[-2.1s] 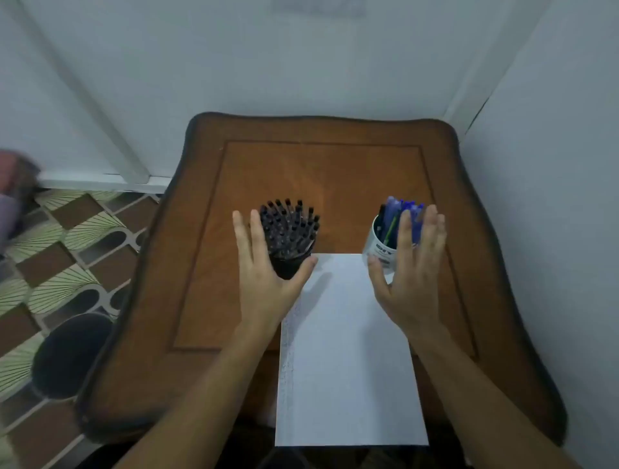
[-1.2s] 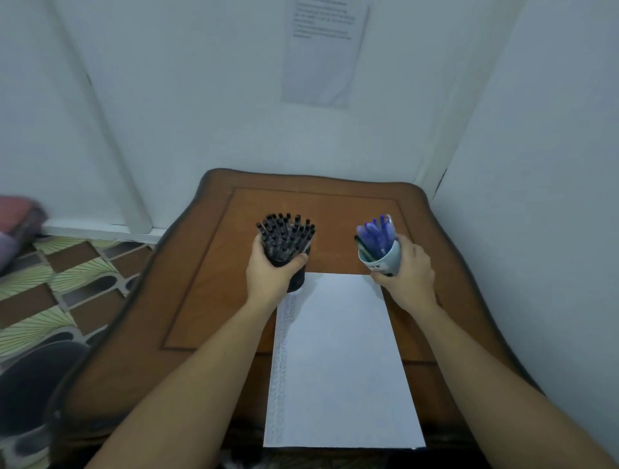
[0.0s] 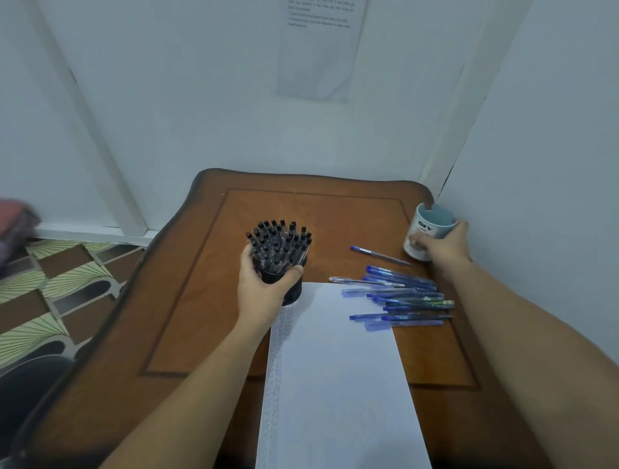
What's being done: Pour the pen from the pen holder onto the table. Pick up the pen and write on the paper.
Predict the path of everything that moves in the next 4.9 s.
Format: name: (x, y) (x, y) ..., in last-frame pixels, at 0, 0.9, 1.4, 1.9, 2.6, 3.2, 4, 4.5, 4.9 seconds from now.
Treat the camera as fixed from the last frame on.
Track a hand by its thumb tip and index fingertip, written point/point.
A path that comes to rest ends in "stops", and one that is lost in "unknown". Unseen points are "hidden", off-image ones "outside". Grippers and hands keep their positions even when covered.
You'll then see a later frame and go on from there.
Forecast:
black mesh pen holder: (282, 280) (262, 260) (193, 251) (141, 238) (298, 226) (308, 243) stops
light blue pen holder: (428, 232) (373, 253) (373, 253) (372, 254) (370, 250) (362, 245) (355, 248) stops
bunch of black pens: (279, 245) (278, 243) (227, 272) (216, 286) stops
bunch of blue pens: (399, 295) (399, 295) (399, 295) (399, 295) (399, 295) (399, 295) (399, 295) (393, 294) (390, 274)
white sheet of paper: (337, 372) (337, 372) (337, 372) (337, 372) (337, 372) (337, 372) (337, 372) (354, 390) (359, 401)
pale blue pen cap: (377, 326) (377, 326) (377, 326) (377, 326) (377, 326) (377, 326) (377, 326) (376, 319) (374, 304)
left hand: (303, 267)/(263, 239) (288, 274)/(259, 233) (195, 279)/(212, 240) (146, 276)/(169, 233) (316, 236)/(285, 203) (323, 252)/(294, 218) (324, 346)/(323, 321) (346, 381)/(330, 340) (347, 388)/(338, 351)
right hand: (410, 236)/(443, 222) (360, 261)/(384, 235) (358, 263)/(384, 237) (358, 264)/(383, 238) (357, 261)/(380, 235) (348, 255)/(371, 231) (396, 337)/(391, 335) (393, 315)/(386, 311) (389, 296)/(383, 293)

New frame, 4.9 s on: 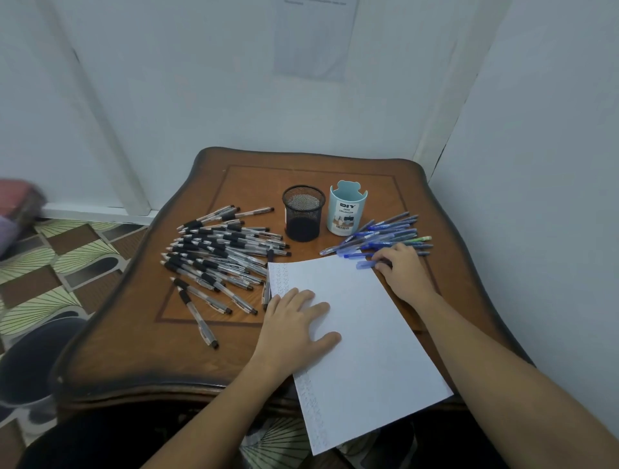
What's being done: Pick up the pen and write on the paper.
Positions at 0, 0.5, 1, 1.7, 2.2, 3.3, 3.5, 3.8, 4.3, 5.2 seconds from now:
white sheet of paper: (348, 343) (354, 352) (353, 354) (361, 354) stops
pale blue stick pen: (389, 264) (397, 274) (422, 289) (392, 286) (354, 304) (349, 315) (348, 315) (351, 315) (349, 316) (371, 302)
pale blue pen cap: (365, 265) (375, 268) (402, 282) (407, 285) (411, 288) stops
left hand: (337, 328)/(331, 302) (322, 327)/(308, 301) (308, 343)/(292, 293) (322, 356)/(304, 297) (322, 356)/(303, 296) (312, 340)/(299, 296) stops
right hand: (378, 257)/(373, 255) (387, 271)/(386, 271) (407, 281)/(412, 282) (376, 290)/(376, 286) (331, 308)/(323, 317) (323, 321)/(320, 329) (322, 320)/(320, 328) (325, 321)/(321, 328) (325, 321)/(320, 329) (346, 297)/(337, 301)

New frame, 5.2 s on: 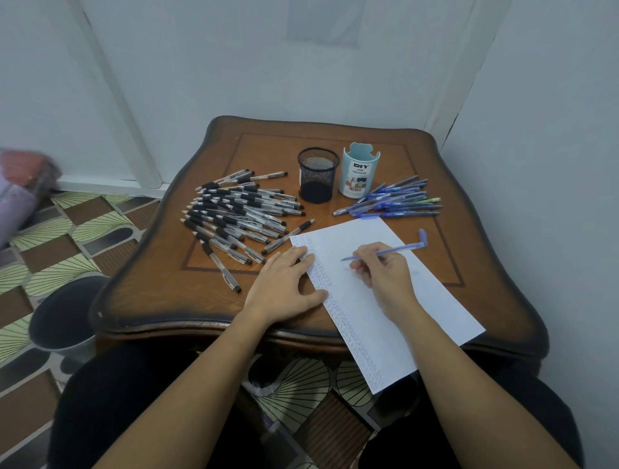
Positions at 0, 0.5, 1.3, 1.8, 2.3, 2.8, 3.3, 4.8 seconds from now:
pale blue stick pen: (384, 251) (426, 237) (344, 271) (374, 246) (345, 257) (341, 253) (412, 248) hidden
pale blue pen cap: (423, 237) (386, 247) (320, 265) (314, 258) (311, 255) (308, 253) (392, 230) hidden
left hand: (329, 289)/(315, 250) (329, 288)/(315, 250) (315, 265)/(316, 257) (302, 254)/(310, 251) (300, 253)/(310, 252) (297, 248)/(307, 258) (330, 280)/(319, 254) (328, 281)/(316, 251)
right hand: (361, 248)/(352, 251) (420, 232)/(425, 224) (332, 266)/(326, 256) (354, 240)/(338, 235) (341, 245)/(324, 249) (337, 247)/(341, 250) (417, 254)/(412, 252) (402, 216)/(401, 211)

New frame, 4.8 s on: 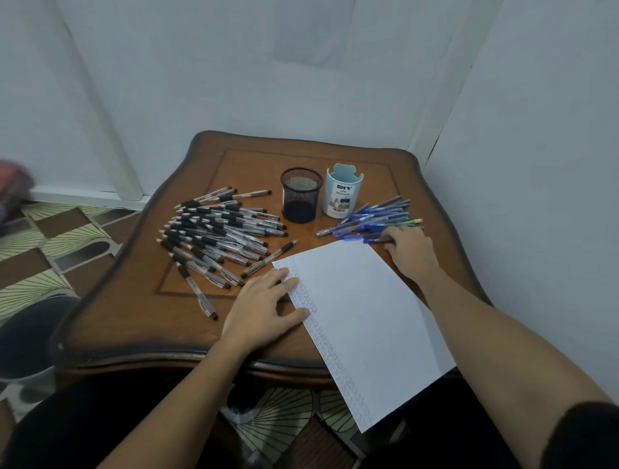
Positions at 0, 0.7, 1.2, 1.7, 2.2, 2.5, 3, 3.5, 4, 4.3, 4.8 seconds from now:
blue pen with dark grip: (385, 240) (382, 249) (359, 289) (350, 294) (349, 297) (352, 296) (350, 298) (350, 300) (350, 300) (365, 281) (364, 284)
right hand: (385, 238)/(384, 233) (366, 248)/(367, 227) (332, 281)/(327, 284) (322, 299)/(317, 302) (324, 301)/(318, 306) (326, 299)/(320, 303) (325, 301)/(319, 305) (326, 301)/(320, 305) (327, 299)/(321, 305) (353, 266)/(334, 286) (352, 272)/(360, 247)

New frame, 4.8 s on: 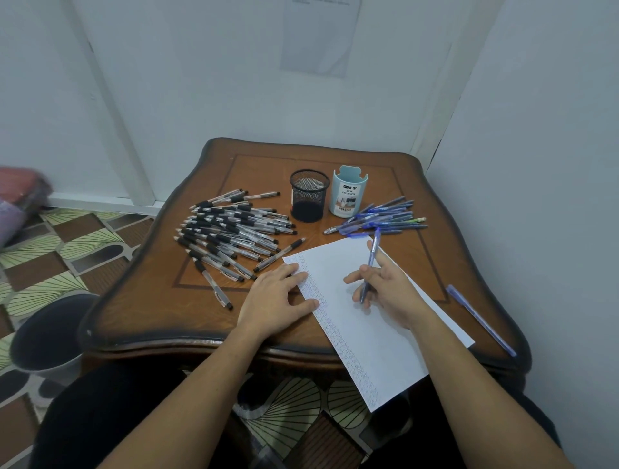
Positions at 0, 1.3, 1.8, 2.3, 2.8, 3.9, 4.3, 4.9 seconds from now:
blue pen with dark grip: (370, 265) hidden (495, 315) stops
blue pen with dark grip: (375, 233) (375, 233) (372, 240) (384, 234) (369, 284) (360, 287) stops
right hand: (359, 264)/(366, 241) (428, 252)/(421, 246) (371, 234)/(368, 234) (369, 232)/(368, 218) (341, 280)/(341, 285) (335, 296)/(328, 301) stops

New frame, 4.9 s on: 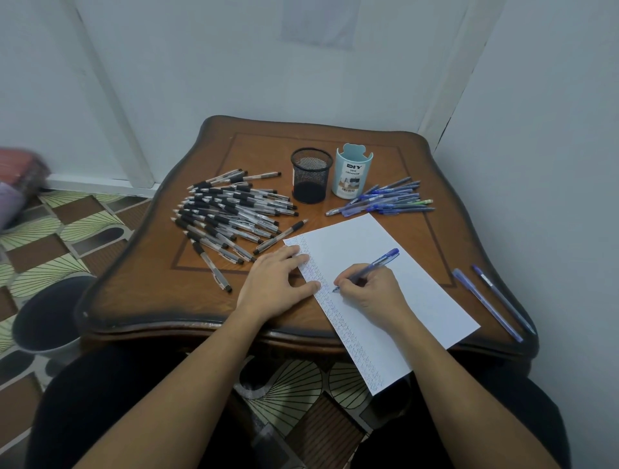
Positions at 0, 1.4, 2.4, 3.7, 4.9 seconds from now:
blue pen with dark grip: (368, 270) (407, 241) hidden hidden (496, 304)
blue pen with teal barrel: hidden hidden hidden (403, 221) (371, 266)
right hand: (340, 279)/(334, 285) (404, 253)/(399, 233) (433, 237)/(426, 229) (382, 204)/(381, 191) (374, 242)/(341, 265)

